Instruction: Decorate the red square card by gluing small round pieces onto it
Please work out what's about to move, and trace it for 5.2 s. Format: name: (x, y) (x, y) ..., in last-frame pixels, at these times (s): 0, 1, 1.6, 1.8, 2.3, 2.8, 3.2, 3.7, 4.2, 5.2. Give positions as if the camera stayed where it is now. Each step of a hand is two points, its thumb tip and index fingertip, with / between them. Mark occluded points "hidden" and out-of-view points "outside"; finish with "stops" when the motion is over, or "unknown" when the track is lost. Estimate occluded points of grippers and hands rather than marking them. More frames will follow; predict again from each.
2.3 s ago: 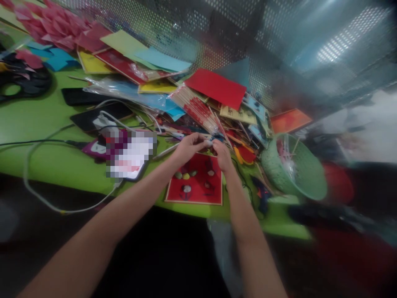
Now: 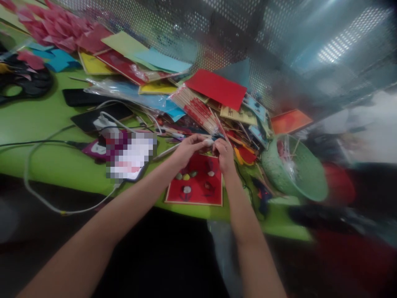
small pale round piece: (209, 142) (209, 145) (209, 143) (210, 145) (200, 138) hidden hidden hidden (208, 143) (210, 143)
left hand: (210, 143)/(206, 141) (211, 145)/(208, 142) (210, 144)/(206, 143) (211, 145)/(207, 144) (201, 139)/(200, 138) (194, 143)/(194, 142) (191, 142)/(195, 141) (195, 140)/(197, 140) (208, 144)/(209, 143) (211, 145)/(212, 140)
right hand: (215, 142)/(215, 151) (214, 142)/(215, 150) (213, 143)/(214, 151) (214, 145)/(215, 152) (220, 141)/(219, 146) (227, 139)/(225, 142) (240, 150)/(239, 158) (214, 151)/(215, 146) (216, 143)/(215, 143) (212, 146)/(215, 143)

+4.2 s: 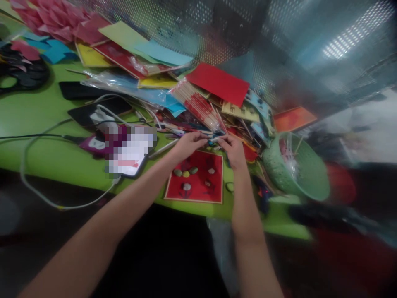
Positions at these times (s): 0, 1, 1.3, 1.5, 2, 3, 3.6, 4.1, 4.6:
right hand: (217, 139)/(216, 139) (212, 142)/(216, 139) (213, 143)/(213, 140) (212, 144)/(210, 142) (212, 144)/(211, 142) (211, 144)/(210, 142) (212, 140)/(215, 138) (214, 141)/(213, 139) (210, 141)/(214, 147)

